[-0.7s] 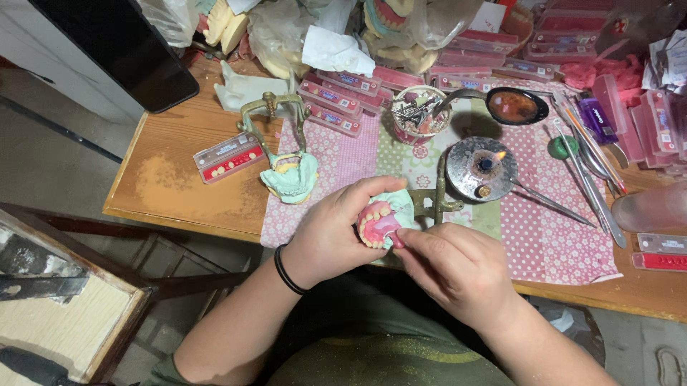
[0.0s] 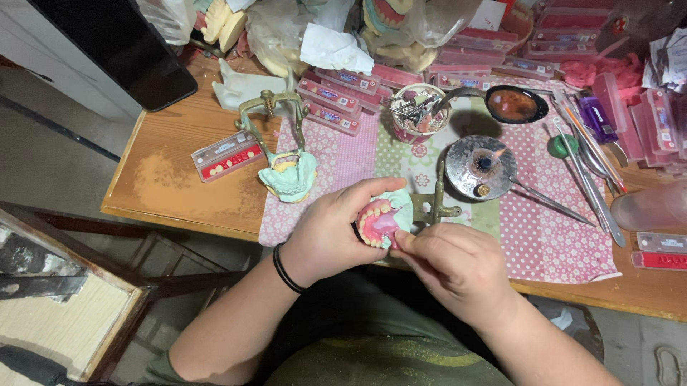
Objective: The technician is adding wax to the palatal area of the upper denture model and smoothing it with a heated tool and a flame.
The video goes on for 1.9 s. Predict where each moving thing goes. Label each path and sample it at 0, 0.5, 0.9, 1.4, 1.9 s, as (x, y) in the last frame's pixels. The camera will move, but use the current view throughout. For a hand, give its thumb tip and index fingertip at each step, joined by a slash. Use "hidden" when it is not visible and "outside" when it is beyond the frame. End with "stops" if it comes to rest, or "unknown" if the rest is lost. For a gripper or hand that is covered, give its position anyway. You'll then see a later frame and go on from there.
left hand: (385, 246)/(400, 185) (387, 237)/(393, 181) (390, 234)/(391, 188) (385, 232)/(390, 187) (382, 233)/(390, 187)

